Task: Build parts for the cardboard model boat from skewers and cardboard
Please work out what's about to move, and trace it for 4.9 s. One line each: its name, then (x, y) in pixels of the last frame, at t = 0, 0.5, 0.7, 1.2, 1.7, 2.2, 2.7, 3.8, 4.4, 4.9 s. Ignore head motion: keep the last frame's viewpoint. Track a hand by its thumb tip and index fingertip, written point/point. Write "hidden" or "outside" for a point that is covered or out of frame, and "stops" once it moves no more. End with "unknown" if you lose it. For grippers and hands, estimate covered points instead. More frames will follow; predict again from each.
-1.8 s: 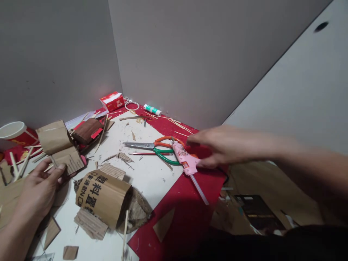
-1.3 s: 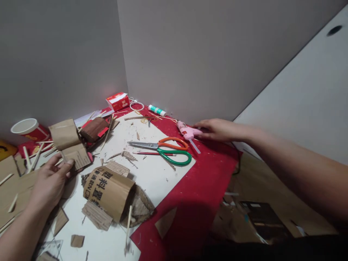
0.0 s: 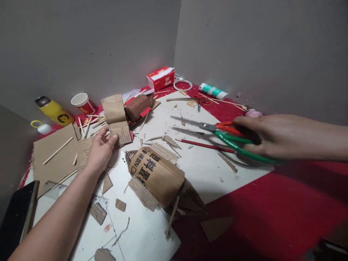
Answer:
scissors with green and orange handles: (216, 130) (173, 131) (167, 131) (166, 130) (165, 130) (163, 129) (164, 132) (163, 133) (157, 119) (159, 122)
bent brown cardboard strip: (116, 120) (117, 121) (118, 121) (117, 121) (116, 121) (111, 118) (103, 117) (104, 115) (98, 77) (92, 74)
left hand: (120, 135)/(116, 127) (120, 135)/(118, 126) (120, 135)/(117, 126) (120, 135)/(117, 127) (120, 135)/(117, 126) (115, 134)/(113, 124) (118, 133)/(111, 128) (120, 134)/(113, 126) (88, 121)/(84, 130) (98, 122)/(101, 126)
right hand: (237, 142)/(235, 137) (174, 145)/(190, 142) (169, 142)/(185, 140) (169, 143)/(187, 141) unknown

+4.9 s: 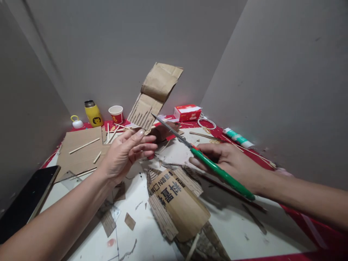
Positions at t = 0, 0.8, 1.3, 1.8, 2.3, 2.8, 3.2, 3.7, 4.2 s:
scissors with green and orange handles: (192, 148) (195, 159) (196, 161) (197, 164) (203, 168) (200, 166) (181, 153) (133, 154) hidden
bent brown cardboard strip: (154, 96) (147, 103) (150, 108) (156, 114) (160, 114) (166, 118) (159, 117) (117, 144) (117, 144)
small corrugated cardboard piece: hidden hidden hidden hidden hidden hidden hidden (89, 155) (52, 201)
left hand: (147, 132)/(144, 135) (145, 131)/(152, 138) (149, 134)/(155, 140) (155, 140)/(161, 148) (154, 137)/(159, 142) (156, 143)/(160, 150) (152, 141)/(151, 150) (98, 157)/(99, 158) (65, 220)/(62, 193)
right hand: (186, 163)/(199, 168) (191, 175)/(206, 179) (194, 178)/(208, 181) (198, 177)/(208, 181) (202, 182)/(218, 188) (196, 182)/(210, 184) (179, 168)/(188, 169) (131, 176)/(162, 169) unknown

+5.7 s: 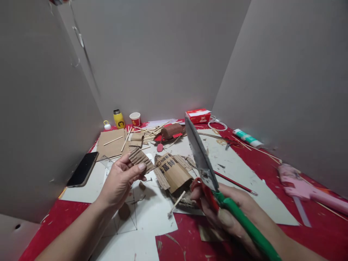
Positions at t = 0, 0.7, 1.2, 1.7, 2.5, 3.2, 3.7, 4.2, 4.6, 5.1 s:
scissors with green and orange handles: (214, 191) (222, 183) (252, 177) (271, 164) (237, 157) (233, 156) (230, 155) (228, 141) (211, 145) (199, 146)
small corrugated cardboard piece: (141, 161) (140, 160) (136, 159) (137, 147) (159, 141) (160, 142) (161, 142) (162, 143) (163, 142) (158, 137)
left hand: (146, 164)/(145, 158) (142, 161)/(136, 153) (139, 157)/(135, 154) (139, 147)/(134, 148) (161, 139)/(156, 139) (162, 141)/(157, 142) (162, 142)/(158, 142) (163, 142)/(157, 140) (164, 141)/(159, 136) (160, 137)/(156, 132)
right hand: (214, 211)/(194, 201) (221, 195)/(198, 189) (251, 196)/(213, 186) (266, 174)/(225, 172) (232, 163)/(210, 167) unknown

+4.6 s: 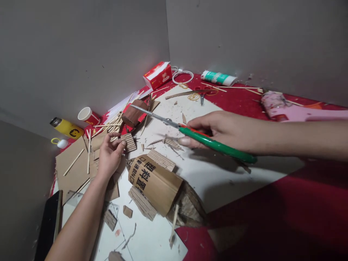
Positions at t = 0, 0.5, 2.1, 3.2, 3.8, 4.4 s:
scissors with green and orange handles: (180, 128) (167, 133) hidden (189, 174) (194, 176) (195, 173)
small corrugated cardboard piece: (128, 143) (120, 139) (97, 140) (96, 193) (102, 193) (106, 193)
left hand: (128, 142)/(120, 137) (120, 138)/(114, 133) (91, 143)/(88, 136) (89, 189)/(101, 177) (91, 191)/(109, 172) (97, 181)/(108, 177)
right hand: (174, 144)/(196, 145) (164, 148)/(188, 147) unknown

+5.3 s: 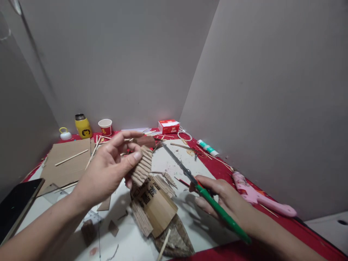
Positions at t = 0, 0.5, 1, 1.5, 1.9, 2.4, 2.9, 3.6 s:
scissors with green and orange handles: (196, 185) (201, 181) (198, 192) (198, 199) (198, 193) (197, 193) (196, 190) (192, 188)
small corrugated cardboard piece: (141, 165) (119, 144) (139, 161) (152, 172) (148, 165) (147, 167) (148, 169) (148, 172)
left hand: (145, 150)/(144, 135) (123, 136)/(122, 125) (144, 150)/(137, 134) (154, 165)/(147, 136) (155, 164)/(150, 161) (155, 165)/(154, 163) (156, 170)/(155, 164) (159, 169)/(157, 170)
right hand: (191, 196)/(200, 200) (195, 194)/(198, 194) (193, 206)/(196, 202) (192, 214)/(194, 207) (192, 206)/(193, 200) (191, 208)/(198, 203) (193, 202)/(198, 196) (190, 196)/(195, 194)

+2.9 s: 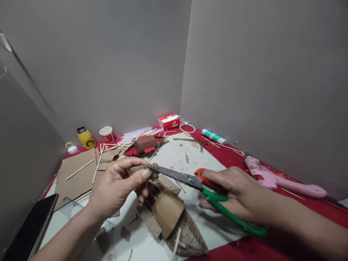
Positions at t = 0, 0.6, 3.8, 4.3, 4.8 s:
scissors with green and orange handles: (201, 186) (197, 184) (215, 175) (198, 189) (202, 195)
small corrugated cardboard piece: (144, 173) (146, 175) (158, 177) (150, 176) (146, 173)
left hand: (151, 172)/(151, 167) (155, 171)/(155, 172) (151, 171)/(149, 169) (146, 171)/(147, 168) (145, 170)/(143, 163)
right hand: (198, 198)/(204, 192) (196, 193)/(202, 190) (204, 196)/(199, 186) (192, 206)/(192, 191) (191, 213)/(198, 201)

